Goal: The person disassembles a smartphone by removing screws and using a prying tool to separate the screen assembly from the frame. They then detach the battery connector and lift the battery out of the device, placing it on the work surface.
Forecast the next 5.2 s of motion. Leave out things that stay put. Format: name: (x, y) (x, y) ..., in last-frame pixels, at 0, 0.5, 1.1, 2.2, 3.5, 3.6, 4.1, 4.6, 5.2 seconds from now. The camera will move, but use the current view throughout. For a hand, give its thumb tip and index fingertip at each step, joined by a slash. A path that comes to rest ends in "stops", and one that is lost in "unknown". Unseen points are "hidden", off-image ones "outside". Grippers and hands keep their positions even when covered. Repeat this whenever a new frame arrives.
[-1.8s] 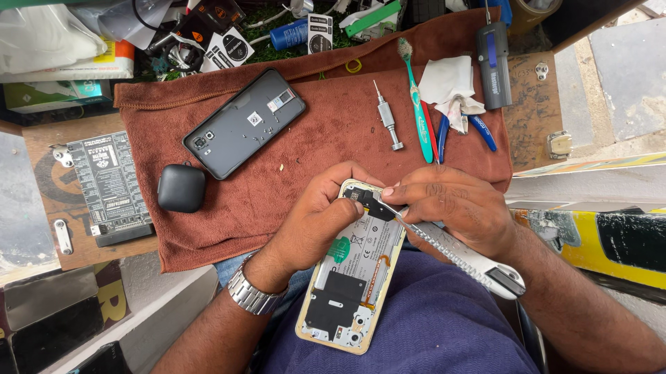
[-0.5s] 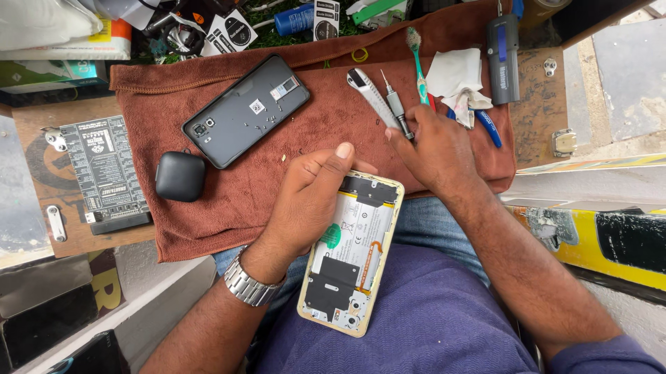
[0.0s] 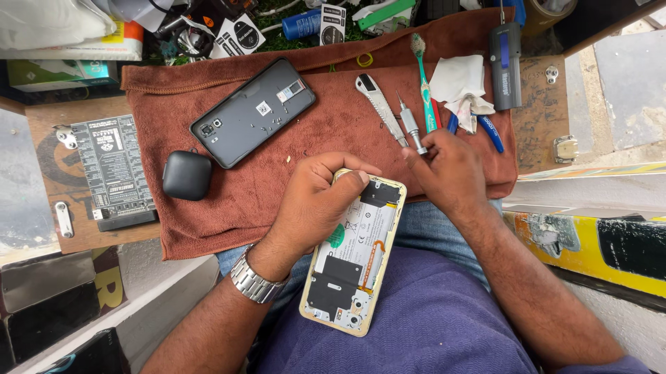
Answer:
opened smartphone with exposed battery: (354, 252) (356, 254) (355, 256) (356, 253) (356, 255) (356, 256) (357, 260) (359, 248) (344, 153)
cream phone mid-frame: (354, 252) (356, 254) (355, 256) (356, 253) (356, 255) (356, 256) (357, 260) (359, 248) (357, 147)
silver precision screwdriver: (410, 123) (423, 95) (416, 170) (405, 171) (400, 96) (370, 78) (286, 30) (337, 38) (406, 106)
left hand: (364, 177)/(378, 177) (370, 172)/(383, 179) (339, 148)/(384, 176) (342, 150)/(376, 156) (362, 181)/(367, 168) (365, 182)/(368, 172) (369, 185)/(374, 182) (363, 165)/(396, 186) (372, 188)/(330, 106)
right hand: (405, 153)/(424, 150) (402, 103)/(432, 60) (400, 187)/(446, 137) (419, 186)/(414, 153) (408, 98)/(432, 50) (379, 77)/(387, 37) (276, 22)/(281, 20) (324, 57)/(333, 55) (401, 157)/(382, 137)

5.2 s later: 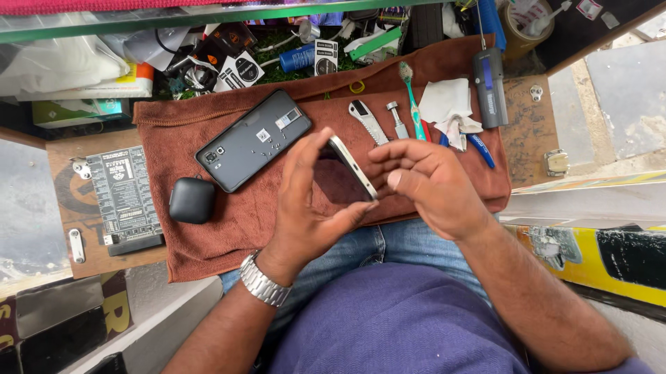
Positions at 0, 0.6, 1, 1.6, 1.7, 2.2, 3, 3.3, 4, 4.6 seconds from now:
opened smartphone with exposed battery: (340, 175) (368, 191) (371, 189) (358, 179) (328, 166) (309, 171) (314, 166) (317, 168) (298, 161) (310, 164)
cream phone mid-frame: (352, 168) (378, 186) (380, 185) (367, 175) (336, 158) (311, 169) (321, 161) (325, 160) (298, 161) (310, 164)
left hand: (368, 206)/(325, 133) (380, 219)/(362, 162) (380, 217)/(362, 167) (374, 205)/(360, 162) (358, 189)/(320, 145) (273, 144)/(262, 123) (326, 163)/(287, 131) (324, 162)/(287, 132) (249, 150)/(324, 136) (261, 154)/(342, 142)
right hand: (395, 176)/(376, 158) (391, 211)/(380, 144) (390, 215)/(385, 146) (388, 203)/(397, 141) (387, 200)/(398, 141) (358, 223)/(350, 190) (352, 203)/(342, 152) (362, 212)/(351, 169) (343, 231)/(353, 177) (345, 228)/(353, 199)

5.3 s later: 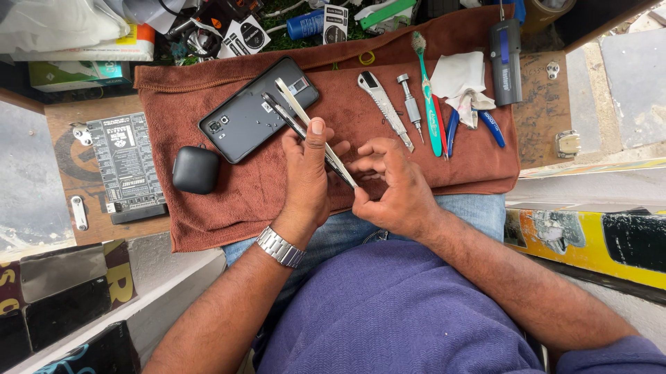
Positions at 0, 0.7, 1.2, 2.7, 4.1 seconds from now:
opened smartphone with exposed battery: (310, 143) (309, 140) (312, 137) (264, 134) (369, 163)
cream phone mid-frame: (317, 135) (315, 134) (345, 124) (384, 112) (269, 109)
left hand: (314, 125)/(313, 127) (302, 130)/(326, 122) (327, 133)/(342, 136) (255, 138)/(291, 96) (301, 127)/(369, 158)
right hand: (359, 190)/(365, 148) (353, 205)/(364, 164) (362, 177)/(373, 147) (395, 132)/(392, 120) (394, 140)/(386, 136)

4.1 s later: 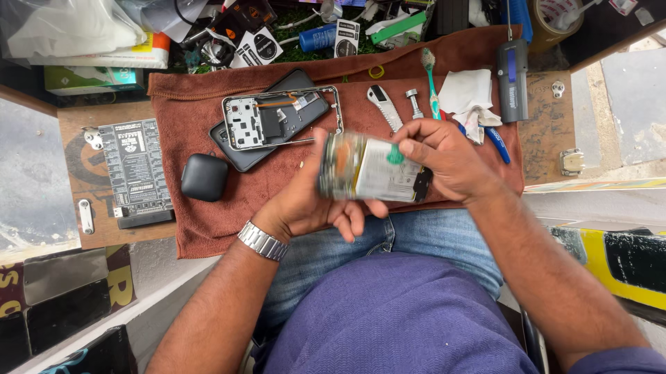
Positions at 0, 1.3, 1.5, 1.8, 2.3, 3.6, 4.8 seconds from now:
opened smartphone with exposed battery: (377, 169) (354, 159) (355, 162) (354, 164) (340, 153) (349, 156) (350, 157)
left hand: (312, 132)/(377, 164) (326, 134)/(373, 144) (331, 137)/(374, 148) (332, 137)/(374, 152) (298, 124)/(357, 124) (323, 135)/(369, 139) (320, 135)/(371, 142)
right hand: (401, 148)/(393, 144) (369, 140)/(369, 136) (371, 143)/(372, 139) (371, 141)/(375, 138) (375, 170)/(386, 168) (364, 170)/(367, 170) (375, 167)/(378, 169)

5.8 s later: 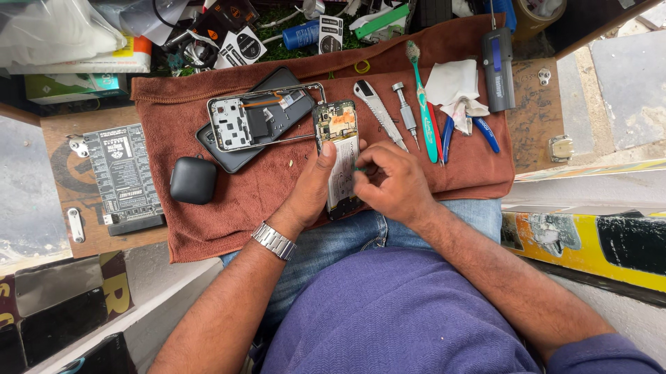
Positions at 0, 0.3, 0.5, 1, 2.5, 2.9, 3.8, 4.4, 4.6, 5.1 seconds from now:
opened smartphone with exposed battery: (340, 159) (344, 162) (349, 162) (351, 157) (336, 154) (378, 139) (351, 160) (352, 163) (354, 163) (364, 171)
left hand: (325, 145)/(359, 142) (360, 163)/(360, 146) (360, 162)/(352, 143) (362, 157)/(352, 134) (351, 158)/(353, 139) (313, 153)/(363, 137) (332, 159)/(334, 148) (338, 162)/(340, 148) (340, 165)/(341, 151) (355, 164)/(347, 117)
right hand: (360, 175)/(361, 166) (360, 174)/(369, 178) (363, 176)/(373, 183) (374, 169)/(382, 182) (386, 145)/(374, 156) (397, 126)/(391, 134) (343, 176)/(346, 172) (350, 172)/(352, 175) (351, 179)/(360, 182) (360, 177)/(373, 182)

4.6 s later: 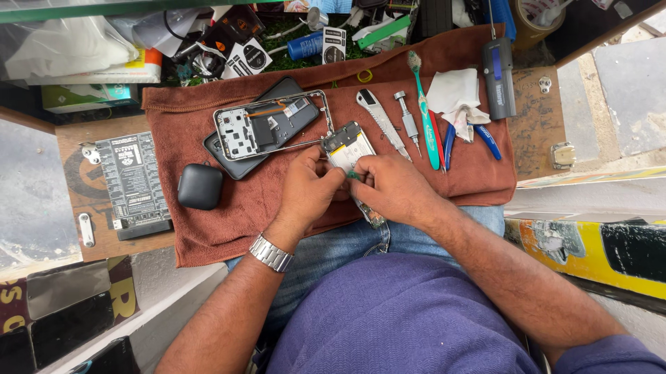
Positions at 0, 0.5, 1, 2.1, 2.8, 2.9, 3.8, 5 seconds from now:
opened smartphone with exposed battery: (356, 169) (365, 178) (354, 219) (347, 249) (344, 247) (344, 248) (341, 245) (359, 283)
left hand: (342, 171)/(343, 158) (357, 170)/(348, 125) (351, 186)/(353, 146) (336, 192)/(359, 177) (328, 190)/(357, 179) (328, 191)/(356, 179) (324, 188)/(348, 175) (355, 225)/(360, 191)
right hand: (353, 185)/(362, 189) (361, 183)/(374, 188) (349, 223)/(367, 227) (367, 200)/(368, 191) (369, 196)/(382, 175) (375, 188)/(383, 171) (395, 176)/(382, 167) (365, 256)/(376, 281)

